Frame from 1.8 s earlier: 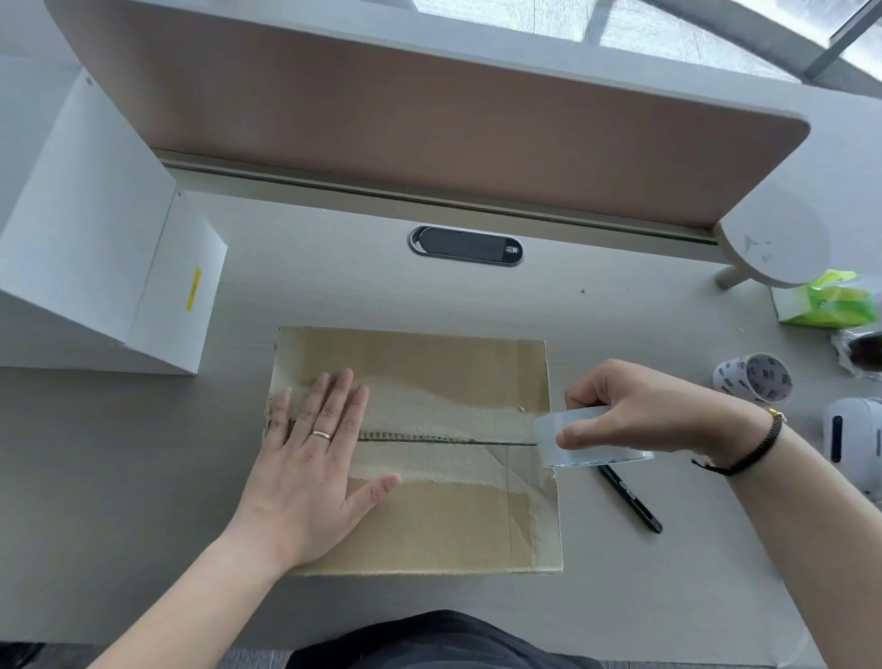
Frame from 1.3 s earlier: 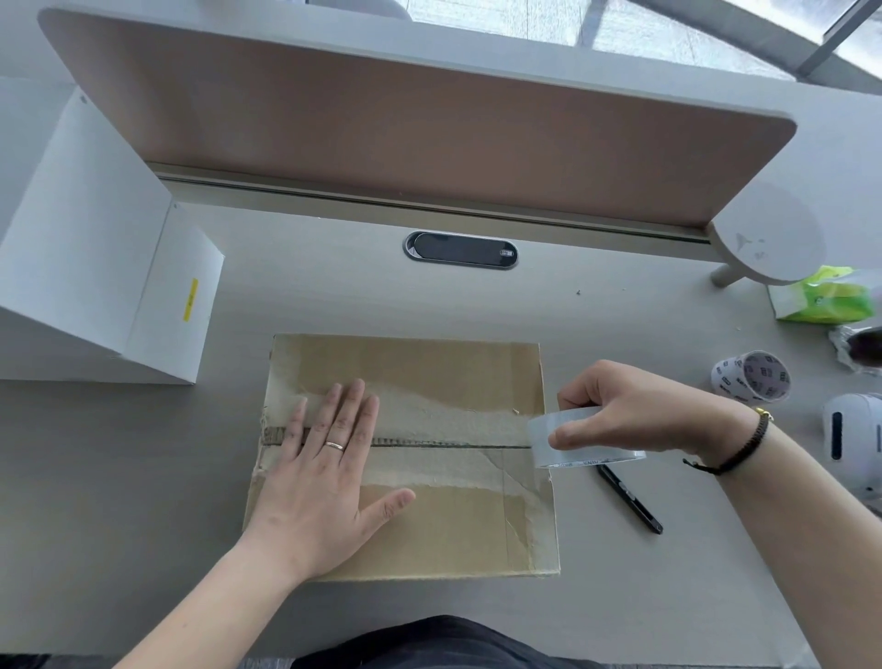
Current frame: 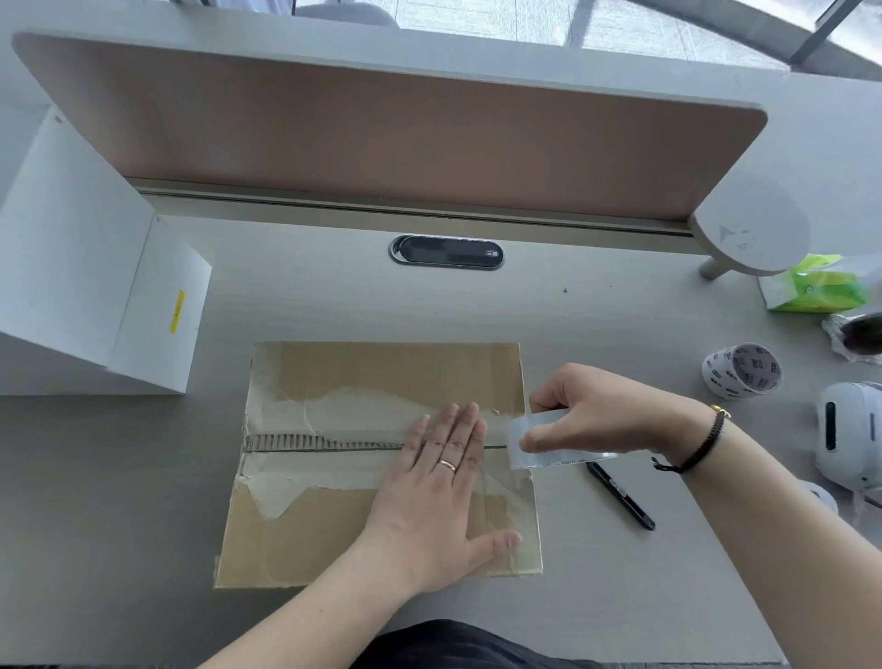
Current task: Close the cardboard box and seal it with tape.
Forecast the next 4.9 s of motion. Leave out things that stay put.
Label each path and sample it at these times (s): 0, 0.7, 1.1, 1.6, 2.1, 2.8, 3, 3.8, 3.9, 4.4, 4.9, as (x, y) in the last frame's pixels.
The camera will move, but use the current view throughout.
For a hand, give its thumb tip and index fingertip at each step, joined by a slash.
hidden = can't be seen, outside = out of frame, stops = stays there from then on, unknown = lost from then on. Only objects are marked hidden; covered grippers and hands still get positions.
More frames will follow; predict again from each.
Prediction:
roll of clear tape: (561, 439) (567, 442) (570, 444) (578, 446) (607, 442) (618, 448) (622, 448) (600, 448) (597, 448) (580, 452) (575, 451)
left hand: (518, 527)/(474, 420) (483, 497)/(431, 405) (394, 478)/(319, 401) (500, 420)/(473, 365) (515, 416)/(493, 362) (547, 436)/(504, 373) (559, 448)/(513, 379) (540, 428)/(514, 373) (538, 429)/(515, 373) (532, 434)/(513, 374) (524, 436)/(509, 378)
right hand: (526, 443)/(574, 414) (537, 446)/(592, 424) (541, 446)/(591, 428) (552, 447)/(595, 435) (585, 435)/(627, 424) (588, 441)/(638, 431) (594, 440)/(644, 435) (576, 444)/(617, 432) (574, 444)/(614, 433) (560, 446)/(596, 435) (553, 447)/(591, 436)

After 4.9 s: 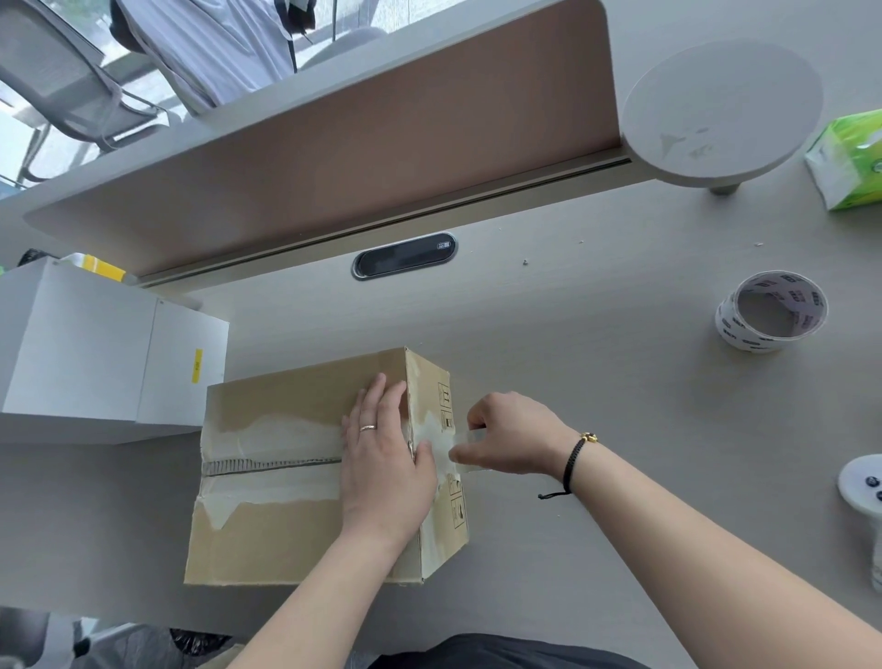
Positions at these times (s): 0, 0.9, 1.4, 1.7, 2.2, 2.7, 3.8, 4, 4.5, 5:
brown cardboard box with torn top seam: (325, 468) (322, 470) (317, 472) (307, 477) stops
roll of clear tape: (482, 450) (484, 455) (489, 452) (493, 455) (495, 454) stops
black pen-shaped cutter: (604, 495) (604, 495) (604, 495) (604, 495) (604, 495) (583, 475) (429, 426) (429, 415) (413, 439) (401, 437)
left hand: (422, 441)/(398, 384) (414, 455)/(404, 378) (411, 447)/(410, 378) (450, 474)/(440, 440) (465, 446)/(478, 437) (466, 453)/(463, 435) (450, 452)/(460, 437) (453, 451)/(462, 436) (453, 446)/(466, 437) (445, 450)/(462, 435)
right hand: (459, 448)/(497, 432) (461, 450)/(499, 442) (467, 446)/(484, 448) (478, 448)/(485, 446) (484, 450)/(481, 440) (594, 492)/(617, 492) (438, 409)/(432, 398) (431, 416)/(430, 403) (410, 439)/(424, 398) (403, 427)/(402, 392)

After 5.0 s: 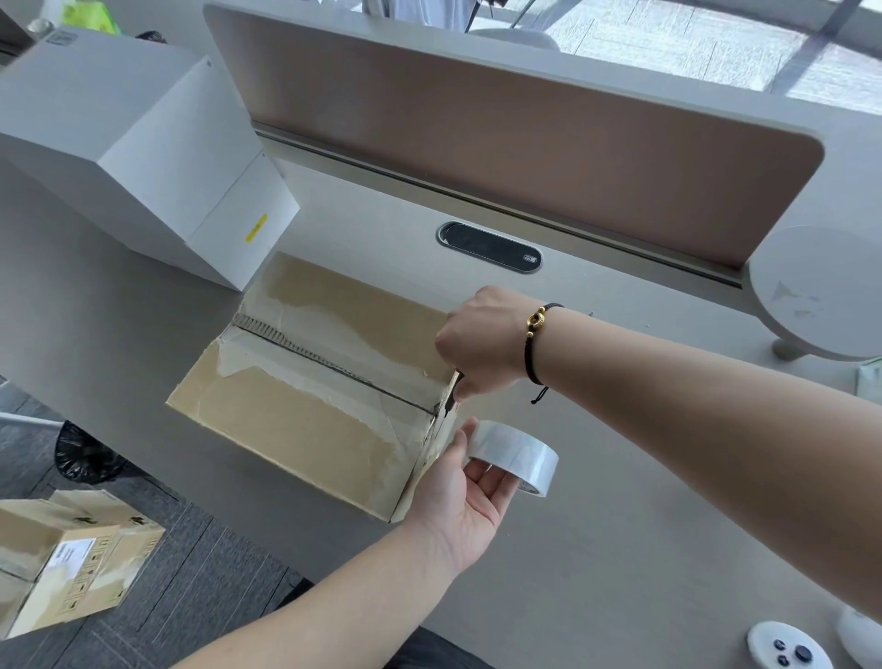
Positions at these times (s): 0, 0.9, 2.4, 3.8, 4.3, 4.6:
roll of clear tape: (514, 458) (510, 458) (631, 412) (731, 396) (727, 396) (750, 371)
black pen-shaped cutter: (452, 393) (452, 394) (556, 510) stops
left hand: (471, 426)/(488, 422) (457, 424)/(484, 422) (664, 359)/(683, 366) (827, 333)/(794, 376) (844, 328)/(785, 376) (779, 367)/(754, 382)
right hand: (452, 386)/(478, 358) (451, 380)/(463, 361) (690, 426)/(672, 421) (827, 329)/(769, 358) (833, 331)/(761, 362) (802, 366)/(782, 396)

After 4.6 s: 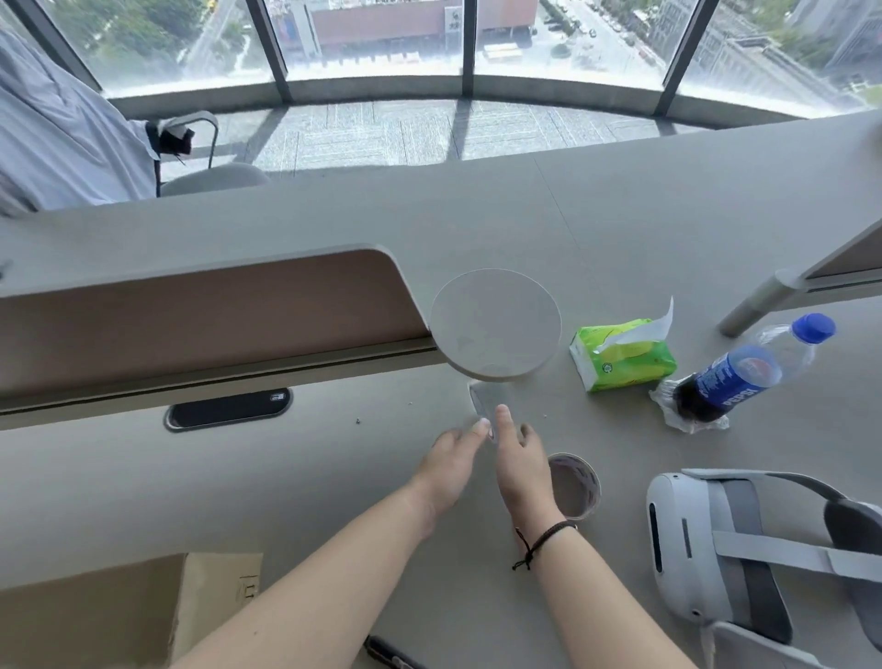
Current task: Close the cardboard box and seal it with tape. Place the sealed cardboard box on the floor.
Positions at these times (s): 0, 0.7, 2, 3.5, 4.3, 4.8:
brown cardboard box with torn top seam: (124, 614) (124, 614) (207, 622) (163, 626) outside hidden
left hand: (483, 416)/(484, 430) outside outside outside unknown
right hand: (500, 403)/(519, 420) outside/(221, 603) outside outside outside unknown

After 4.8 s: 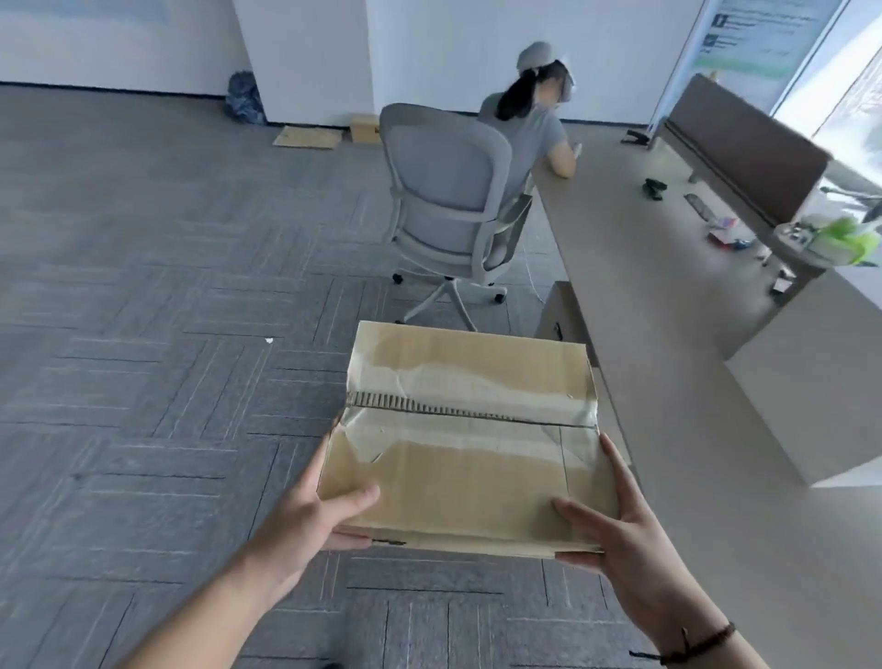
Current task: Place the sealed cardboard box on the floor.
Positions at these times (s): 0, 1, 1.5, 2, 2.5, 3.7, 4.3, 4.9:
brown cardboard box with torn top seam: (471, 436) (228, 187) (203, 142) (190, 88) (218, 58) (289, 23) (326, 12) (345, 1)
left hand: (386, 516)/(356, 423) (166, 213)/(140, 180) (155, 155)/(140, 140) (147, 92)/(137, 75) (186, 55)/(175, 44) (266, 19)/(263, 12) (308, 9)/(304, 2) outside
right hand: (552, 513)/(598, 431) (282, 204)/(307, 174) (241, 148)/(263, 125) (212, 93)/(242, 82) (243, 67)/(260, 55) (301, 28)/(317, 23) (339, 15)/(351, 11) (357, 6)/(367, 2)

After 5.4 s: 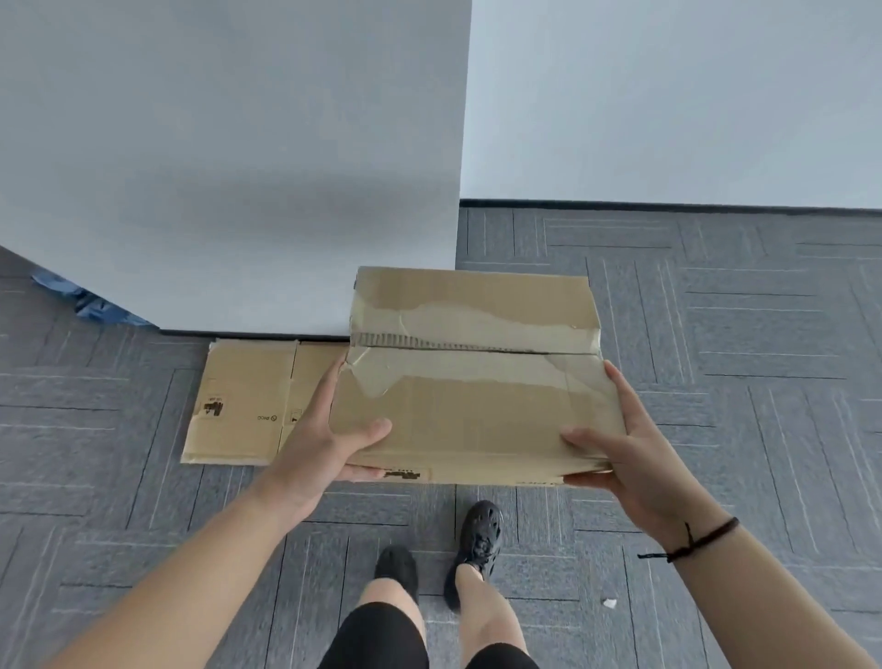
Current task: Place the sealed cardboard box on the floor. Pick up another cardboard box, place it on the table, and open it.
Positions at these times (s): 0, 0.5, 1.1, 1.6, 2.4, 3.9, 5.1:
brown cardboard box with torn top seam: (477, 372) (454, 352) (446, 349) (437, 355) (436, 354) hidden hidden
left hand: (393, 425)/(349, 345) (413, 379)/(393, 341) (414, 375)/(393, 346) (406, 382)/(385, 353) (406, 390)/(394, 360) unknown
right hand: (564, 436)/(600, 361) (493, 391)/(515, 356) (479, 383)/(499, 353) (473, 386)/(491, 355) (467, 392)/(477, 361) unknown

